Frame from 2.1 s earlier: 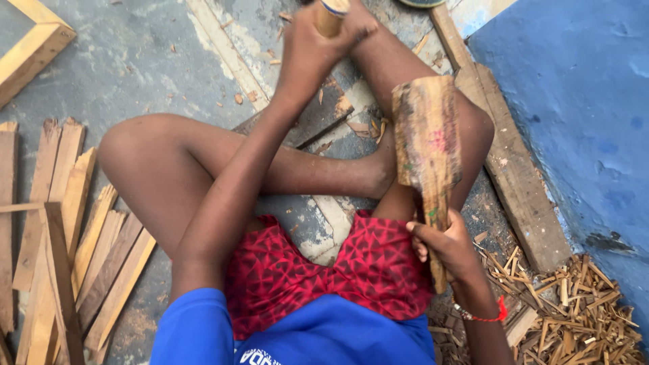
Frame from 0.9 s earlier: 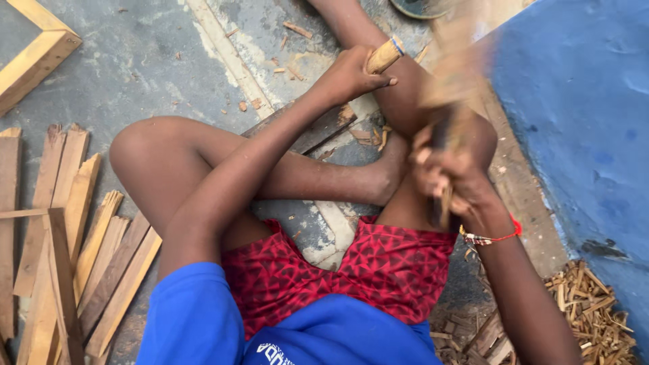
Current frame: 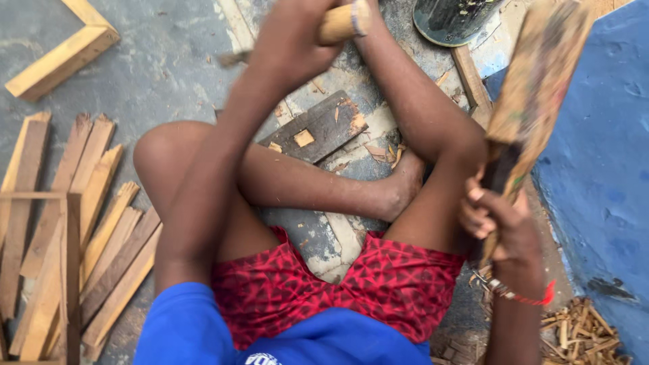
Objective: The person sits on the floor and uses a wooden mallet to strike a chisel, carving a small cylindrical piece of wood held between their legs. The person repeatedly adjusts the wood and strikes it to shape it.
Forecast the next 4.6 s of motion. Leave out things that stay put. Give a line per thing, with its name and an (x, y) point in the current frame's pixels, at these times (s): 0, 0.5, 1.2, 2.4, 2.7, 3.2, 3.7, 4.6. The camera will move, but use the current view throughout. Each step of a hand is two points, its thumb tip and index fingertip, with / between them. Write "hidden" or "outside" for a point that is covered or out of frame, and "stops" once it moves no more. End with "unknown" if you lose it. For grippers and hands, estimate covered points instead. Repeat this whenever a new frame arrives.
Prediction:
wooden mallet: (524, 122) (488, 167) (482, 167) (447, 153) (449, 154) (447, 153) (444, 153) (398, 135)
wood-handled chisel: (299, 36) (230, 113) (296, 116) (331, 105) (318, 95) (317, 102) (327, 95) (353, 79)
left hand: (342, 45)/(343, 16) (280, 152)/(265, 131) (303, 137)/(292, 120) (363, 119)/(347, 81) (358, 96)/(329, 84) (352, 84)/(332, 96) (364, 82)/(345, 90) (387, 86)/(379, 69)
right hand: (475, 198)/(483, 178) (448, 218)/(455, 215) (440, 217)/(447, 220) (419, 211)/(430, 192) (419, 210)/(430, 188) (417, 209)/(429, 187) (415, 209)/(427, 191) (401, 210)/(416, 198)

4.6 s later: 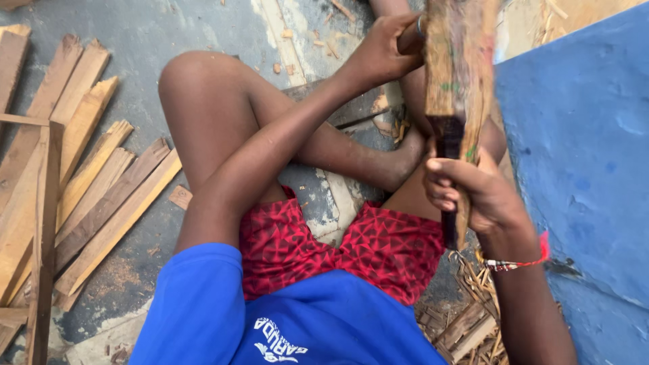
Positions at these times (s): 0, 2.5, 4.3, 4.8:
wooden mallet: (458, 91) (522, 158) (519, 149) (624, 122)
wood-handled chisel: (404, 44) (354, 52) hidden (409, 31)
left hand: (437, 54)/(430, 38) (386, 28)/(378, 39) unknown
right hand: (450, 162)/(462, 154) (463, 207)/(470, 208) (466, 200)/(481, 198) (541, 143)/(553, 147)

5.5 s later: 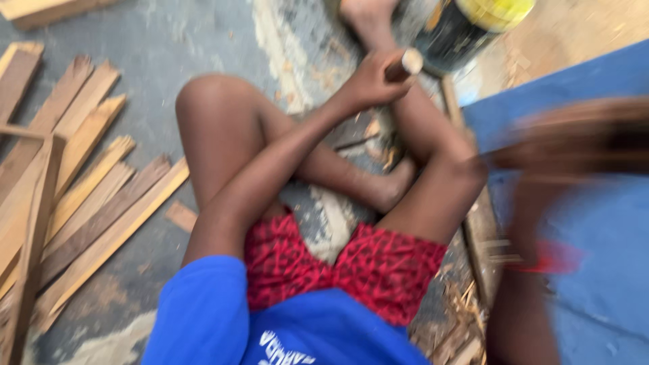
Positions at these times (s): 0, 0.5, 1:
wooden mallet: (603, 140) (566, 152) (470, 160)
wood-handled chisel: (392, 74) (382, 56) (336, 55)
left hand: (410, 84)/(412, 62) (412, 59)/(402, 56) (361, 46)/(354, 52)
right hand: (529, 169)/(530, 163) (513, 212)/(522, 207) (442, 216)/(453, 211)

